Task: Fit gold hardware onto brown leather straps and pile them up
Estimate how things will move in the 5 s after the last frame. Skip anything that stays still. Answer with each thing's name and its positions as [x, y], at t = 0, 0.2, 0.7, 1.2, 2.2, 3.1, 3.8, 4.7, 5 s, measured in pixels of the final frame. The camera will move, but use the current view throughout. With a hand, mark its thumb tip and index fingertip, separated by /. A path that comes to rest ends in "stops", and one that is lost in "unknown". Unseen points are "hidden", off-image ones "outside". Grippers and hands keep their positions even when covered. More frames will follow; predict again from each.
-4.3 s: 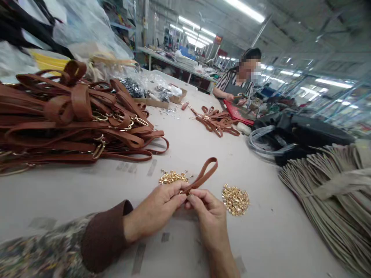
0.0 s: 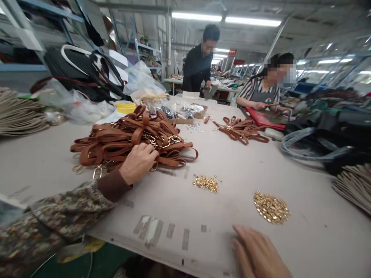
brown leather strap with gold clasp: hidden hidden [200, 157] [249, 187] [250, 208] [256, 204] [252, 191] [249, 194] [254, 195]
left hand: [156, 159]/[157, 157] [159, 161]/[160, 158] [198, 159]/[204, 162] [237, 204]/[250, 197] [236, 221]/[248, 229] [237, 218]/[252, 221] [235, 204]/[241, 201] [234, 207]/[233, 208] [234, 208]/[234, 210]
right hand: [227, 242]/[225, 225] [206, 213]/[208, 199] [215, 204]/[213, 195] [251, 224]/[250, 216] [242, 227]/[240, 222] [243, 218]/[246, 222] [265, 215]/[267, 219] [264, 225]/[262, 223] [262, 221]/[261, 220]

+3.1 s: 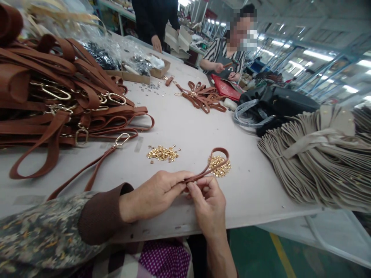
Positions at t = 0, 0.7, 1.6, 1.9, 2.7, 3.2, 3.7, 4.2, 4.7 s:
brown leather strap with gold clasp: [208, 168] [205, 157] [202, 160] [206, 161] [209, 164] [209, 166] [215, 171] [223, 185] [214, 170]
left hand: [188, 185]/[202, 184] [188, 173]/[195, 167] [187, 175]/[187, 176] [188, 176]/[188, 178] [188, 176]/[191, 177] [186, 182]/[195, 181] [187, 181]/[197, 183] [190, 188]/[198, 187] [186, 182]/[195, 181]
right hand: [195, 183]/[197, 186] [214, 174]/[214, 176] [211, 182]/[211, 180] [211, 179]/[210, 178] [193, 186]/[190, 180] [195, 184]/[191, 180] [195, 183]/[198, 183] [196, 190]/[196, 182] [194, 186]/[197, 177]

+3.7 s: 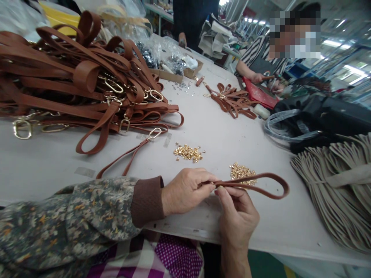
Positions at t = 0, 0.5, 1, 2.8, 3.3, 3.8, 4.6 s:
brown leather strap with gold clasp: [246, 182] [255, 200] [246, 181] [303, 246] hidden hidden hidden
brown leather strap with gold clasp: [130, 154] [130, 154] [130, 154] [130, 154] [130, 154] [123, 161] [174, 174]
left hand: [213, 186]/[223, 190] [216, 194]/[225, 195] [212, 187]/[222, 188] unknown
right hand: [221, 190]/[224, 190] [220, 197]/[220, 188] [220, 193]/[225, 184] [275, 237]/[258, 228] unknown

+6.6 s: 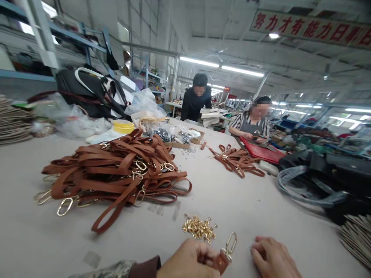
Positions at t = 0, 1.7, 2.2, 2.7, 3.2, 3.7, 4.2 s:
brown leather strap with gold clasp: [220, 263] hidden outside hidden hidden hidden hidden
brown leather strap with gold clasp: [118, 203] [118, 203] [136, 218] [155, 232] [191, 253] [189, 254] outside
left hand: outside/[217, 276] [193, 248]/[195, 237] unknown

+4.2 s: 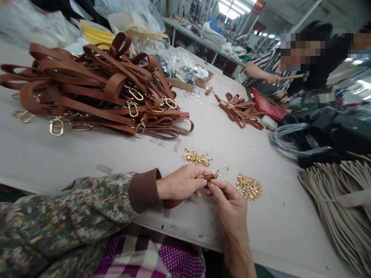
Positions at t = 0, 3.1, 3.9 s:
brown leather strap with gold clasp: [194, 185] [197, 204] [194, 194]
left hand: [210, 185]/[218, 189] [220, 195]/[214, 197] [210, 189]/[212, 191]
right hand: [211, 186]/[210, 183] [248, 192]/[242, 187] [215, 195]/[214, 193]

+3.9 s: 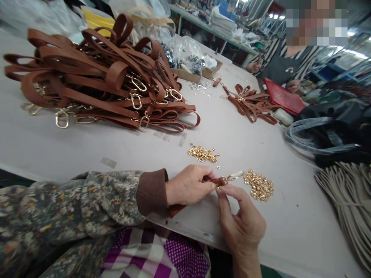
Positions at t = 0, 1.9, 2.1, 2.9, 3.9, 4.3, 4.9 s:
brown leather strap with gold clasp: [200, 192] hidden outside hidden hidden hidden hidden
brown leather strap with gold clasp: hidden hidden hidden [130, 125] [220, 180] [217, 185] [217, 184]
left hand: [218, 186]/[219, 189] [211, 215]/[220, 201] unknown

